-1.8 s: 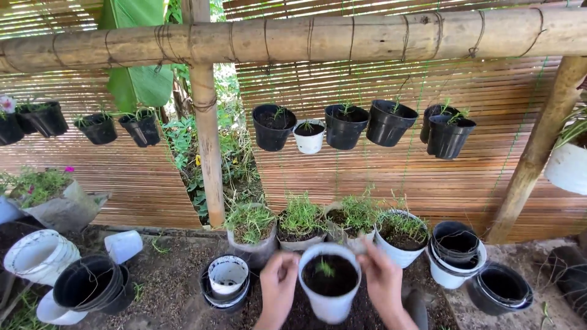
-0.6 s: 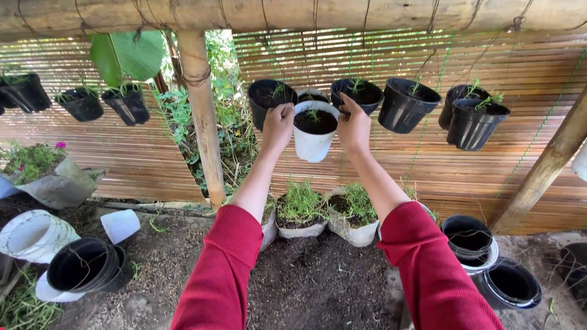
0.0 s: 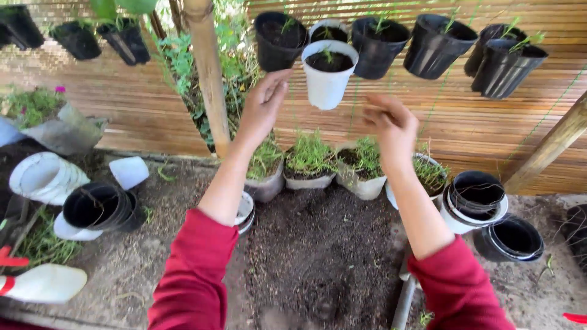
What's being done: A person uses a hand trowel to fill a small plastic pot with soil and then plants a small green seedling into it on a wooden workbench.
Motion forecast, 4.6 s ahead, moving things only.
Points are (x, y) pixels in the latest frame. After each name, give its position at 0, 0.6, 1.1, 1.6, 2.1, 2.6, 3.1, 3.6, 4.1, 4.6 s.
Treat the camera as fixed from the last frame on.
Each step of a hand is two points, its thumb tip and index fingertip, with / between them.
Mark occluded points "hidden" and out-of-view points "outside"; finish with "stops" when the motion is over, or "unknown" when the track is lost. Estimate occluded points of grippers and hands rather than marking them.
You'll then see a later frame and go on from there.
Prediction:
small black plastic pot with wire hanger: (514, 237) (514, 237) (510, 235) (548, 241) (318, 324) (269, 297) (254, 296) (246, 302) (274, 302) (303, 294)
hand trowel with gray and green handle: (406, 284) (406, 284) (406, 284) (406, 284) (406, 284) (411, 293) (397, 328) (356, 282) outside (398, 301)
left hand: (286, 83)/(293, 69) (214, 219)/(188, 205) (257, 317)/(266, 309) (265, 317)/(273, 309) outside/(310, 306) (289, 321)/(257, 289) (278, 317)/(244, 293) (272, 320)/(237, 303) outside/(261, 301) (322, 313)/(288, 283)
right hand: (375, 110)/(370, 95) outside/(422, 317) (494, 243)/(499, 246) (544, 266)/(542, 261) (370, 325)/(370, 303) (387, 320)/(411, 304) outside (339, 317)/(356, 303) outside outside/(422, 325)

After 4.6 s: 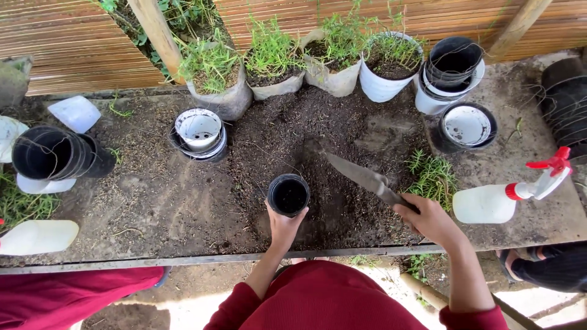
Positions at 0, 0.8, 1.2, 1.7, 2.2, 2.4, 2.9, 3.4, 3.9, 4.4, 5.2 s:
small black plastic pot with wire hanger: (288, 196) (299, 192) stops
hand trowel with gray and green handle: (374, 183) (356, 193) (341, 181) (344, 166) (343, 169) (361, 175) (318, 187) (304, 193) (374, 183) (374, 207) (359, 143)
left hand: (308, 209)/(273, 190) (309, 204)/(291, 194) (314, 204)/(294, 188) (314, 204)/(290, 184) stops
right hand: (397, 210)/(398, 200) (371, 205)/(368, 225) (352, 191)/(347, 203) (400, 181)/(368, 172) (366, 184)/(362, 179) (391, 193)/(384, 184) (344, 204)/(342, 195) (329, 207)/(325, 199) (363, 224)/(380, 211) (360, 252)/(373, 240) (355, 173)/(365, 169)

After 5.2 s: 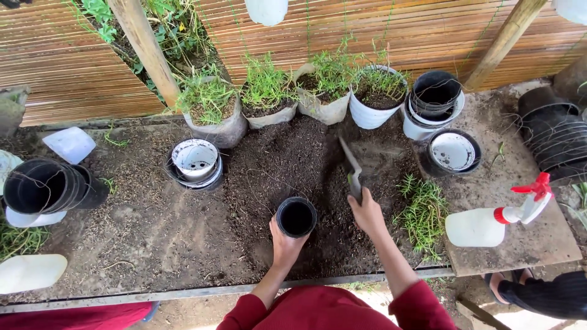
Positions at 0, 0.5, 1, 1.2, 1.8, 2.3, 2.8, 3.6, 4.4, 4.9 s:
small black plastic pot with wire hanger: (296, 217) (296, 218) (296, 218) (296, 218) (296, 217) (297, 218) (297, 218) (297, 216) (284, 180) (287, 186)
hand trowel with gray and green handle: (352, 170) (356, 138) (353, 129) (355, 130) (389, 155) (335, 170) (344, 198) (331, 222) (378, 221) (378, 222)
left hand: (310, 229)/(285, 211) (308, 229)/(284, 209) (308, 229)/(286, 209) (309, 231)/(284, 209) (310, 230)/(286, 211) (309, 229)/(286, 211) (310, 231)/(284, 211) (313, 229)/(283, 207) (300, 193)/(273, 171) (303, 200)/(269, 183)
right hand: (350, 198)/(359, 194) (348, 166)/(364, 146) (345, 158)/(361, 136) (352, 159)/(364, 137) (374, 185)/(387, 168) (339, 203)/(345, 181) (359, 212)/(350, 204) (357, 252)/(348, 225) (400, 259)/(397, 233) (391, 238)/(395, 225)

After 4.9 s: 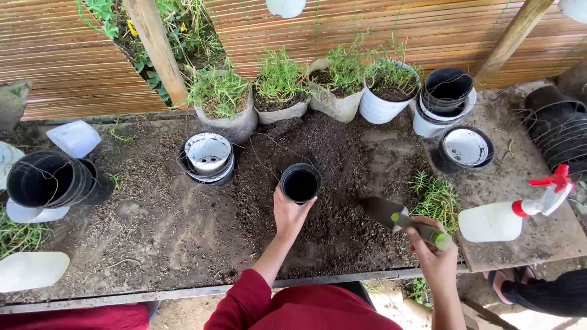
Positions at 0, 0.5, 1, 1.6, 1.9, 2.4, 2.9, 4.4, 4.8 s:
hand trowel with gray and green handle: (396, 218) (386, 196) (383, 186) (331, 178) (363, 170) (371, 186) (389, 182) (307, 171) (405, 207)
left hand: (317, 197)/(282, 180) (312, 211)/(271, 185) (289, 233)/(285, 219) (286, 234)/(286, 223) stops
right hand: (410, 234)/(413, 221) (418, 211)/(416, 208) (414, 206)/(413, 200) (336, 182)/(339, 174) (387, 174)/(385, 166) (394, 204)/(394, 199) (423, 195)/(419, 194) (299, 163)/(304, 165) (441, 218)/(437, 214)

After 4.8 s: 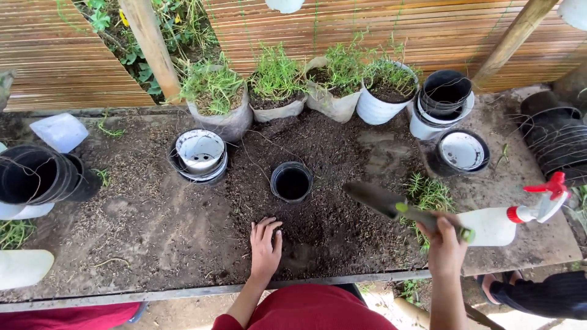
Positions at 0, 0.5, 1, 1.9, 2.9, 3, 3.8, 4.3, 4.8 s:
hand trowel with gray and green handle: (401, 208) (369, 206) (363, 197) (361, 185) (380, 184) (383, 185) (395, 177) (354, 189) (358, 173)
left hand: (278, 232)/(282, 224) (277, 233)/(281, 226) (312, 210)/(273, 183) (294, 218)/(266, 191) (283, 238)/(274, 220) stops
right hand: (437, 220)/(433, 217) (406, 220)/(400, 217) (398, 213)/(392, 209) (386, 187)/(387, 187) (418, 200)/(411, 197) (427, 197)/(420, 198) (425, 183)/(422, 183) (382, 205)/(378, 205) (389, 187)/(384, 184)

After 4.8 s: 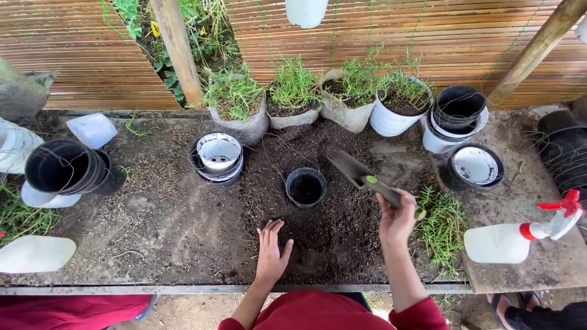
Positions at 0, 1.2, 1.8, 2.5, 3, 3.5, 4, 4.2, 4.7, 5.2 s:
hand trowel with gray and green handle: (369, 180) (322, 181) (384, 222) (391, 195) (343, 188) (355, 183) (388, 214) (376, 194) (392, 197) (329, 186)
left hand: (290, 239)/(283, 222) (290, 240)/(285, 223) (290, 240)/(285, 223) (289, 240)/(285, 224) (290, 241)/(286, 223) (289, 234)/(278, 216) (318, 201)/(288, 174) (317, 209)/(285, 181) stops
right hand: (399, 195)/(395, 192) (317, 170)/(318, 179) (411, 248)/(408, 240) (421, 220)/(422, 214) (364, 191)/(361, 190) (380, 178)/(377, 183) (408, 249)/(412, 240) (399, 219)/(398, 214) (446, 217)/(437, 211) (321, 177)/(329, 178)

